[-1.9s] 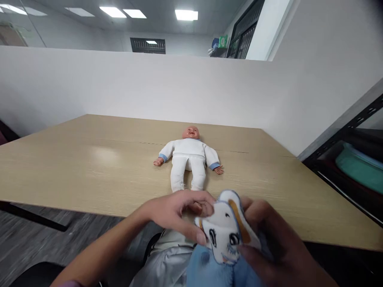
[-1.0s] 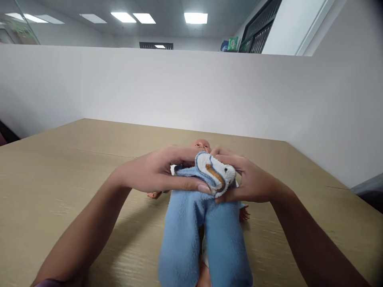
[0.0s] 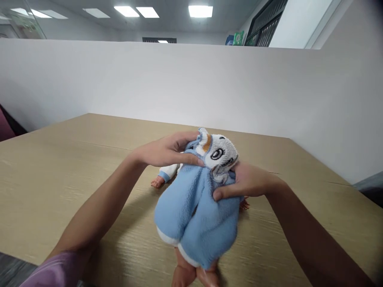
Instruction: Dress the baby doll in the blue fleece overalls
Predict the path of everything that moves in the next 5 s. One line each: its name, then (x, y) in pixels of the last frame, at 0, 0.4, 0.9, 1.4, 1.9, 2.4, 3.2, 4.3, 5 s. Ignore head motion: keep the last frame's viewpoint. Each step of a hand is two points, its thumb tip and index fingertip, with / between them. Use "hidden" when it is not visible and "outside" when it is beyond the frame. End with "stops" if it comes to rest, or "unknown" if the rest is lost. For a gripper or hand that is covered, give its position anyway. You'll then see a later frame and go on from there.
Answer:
blue fleece overalls: (202, 191) (213, 199) (214, 200) (224, 197) (212, 240) (204, 251) (196, 264) (197, 222) (206, 225)
left hand: (206, 169)/(209, 161) (192, 190)/(186, 184) (184, 195)/(180, 181) (186, 203)/(189, 187) (199, 253)/(199, 219) (182, 238)/(183, 225) (175, 253)/(181, 218) (171, 210)/(177, 196) (193, 201)/(192, 180)
right hand: (215, 201)/(201, 166) (223, 208)/(199, 172) (227, 205)/(201, 177) (238, 187)/(225, 191) (204, 218)/(204, 202) (201, 239)/(202, 228) (200, 257)/(197, 249) (195, 224)/(194, 193) (231, 210)/(214, 193)

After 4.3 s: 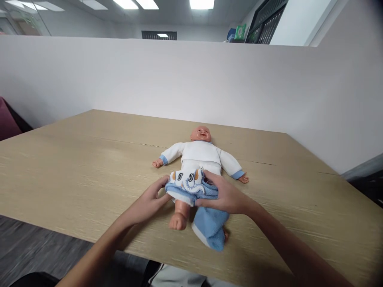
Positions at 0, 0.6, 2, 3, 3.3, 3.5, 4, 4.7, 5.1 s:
blue fleece overalls: (199, 199) (207, 201) (222, 208) (219, 198) (218, 191) (217, 189) (219, 210) (215, 228) (212, 223)
left hand: (178, 189)/(181, 179) (196, 182)/(194, 167) (215, 202)/(221, 200) (219, 193)/(234, 184) (213, 204)/(238, 185) (216, 194)/(229, 188) (223, 202)/(230, 193) (213, 227)/(220, 200) (214, 218)/(220, 195)
right hand: (197, 201)/(196, 178) (227, 188)/(213, 177) (236, 191)/(222, 190) (249, 217)/(218, 198) (236, 209)/(222, 189) (234, 186)/(226, 179) (222, 214)/(222, 205) (230, 246)/(236, 236) (226, 236)/(222, 222)

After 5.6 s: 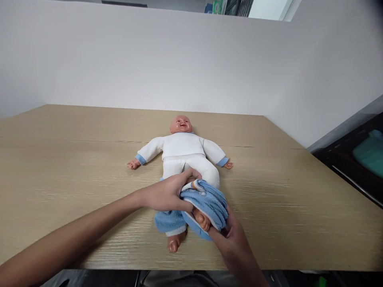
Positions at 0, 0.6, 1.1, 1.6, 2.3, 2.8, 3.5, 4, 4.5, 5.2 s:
blue fleece overalls: (194, 207) (193, 199) (186, 183) (182, 174) (180, 176) (177, 178) (180, 171) (180, 173) (181, 174) (176, 174)
left hand: (193, 211)/(202, 186) (187, 212)/(185, 189) (170, 165)/(168, 165) (169, 152)/(166, 148) (163, 155)/(162, 160) (158, 160)/(159, 159) (157, 160)/(158, 161) unknown
right hand: (203, 220)/(210, 197) (214, 213)/(206, 185) (200, 157)/(202, 158) (197, 148)/(197, 150) (198, 152)/(194, 154) unknown

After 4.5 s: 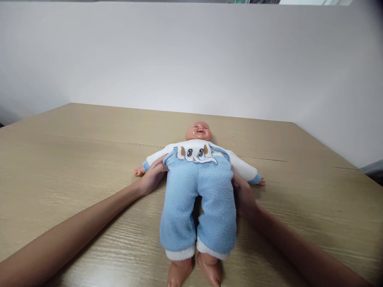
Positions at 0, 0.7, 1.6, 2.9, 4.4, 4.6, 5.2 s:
blue fleece overalls: (199, 191) (194, 191) (193, 187) (190, 189) (190, 189) (190, 190) (192, 192)
left hand: (171, 169)/(178, 159) (171, 152)/(170, 157) (166, 149)/(168, 150) (159, 143)/(159, 148) unknown
right hand: (224, 170)/(225, 175) (220, 162)/(218, 159) (192, 135)/(195, 139) (171, 142)/(168, 142) (186, 141)/(186, 142) (185, 141)/(185, 141) (196, 148)/(202, 145)

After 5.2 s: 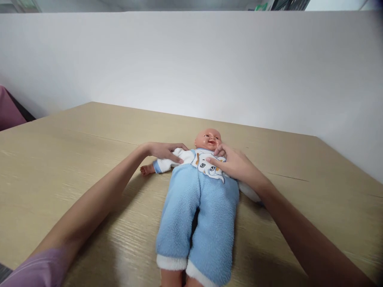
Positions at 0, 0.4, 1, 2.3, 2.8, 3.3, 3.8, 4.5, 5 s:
left hand: (183, 164)/(189, 154) (211, 159)/(214, 145) (249, 175)/(245, 172) (234, 163)/(228, 161) (226, 155)/(227, 151) (223, 159)/(226, 156) (228, 160)/(227, 156) (238, 188)/(229, 184) (241, 174)/(236, 173)
right hand: (207, 159)/(214, 156) (258, 205)/(262, 183) (260, 171)/(269, 173) (237, 167)/(239, 172) unknown

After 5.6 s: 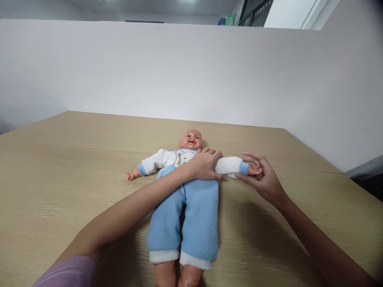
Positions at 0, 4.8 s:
blue fleece overalls: (186, 201) (175, 191)
baby doll: (188, 182) (178, 172)
left hand: (224, 178)/(222, 161) (175, 123)/(184, 131)
right hand: (237, 175)/(242, 156) (216, 205)/(225, 208)

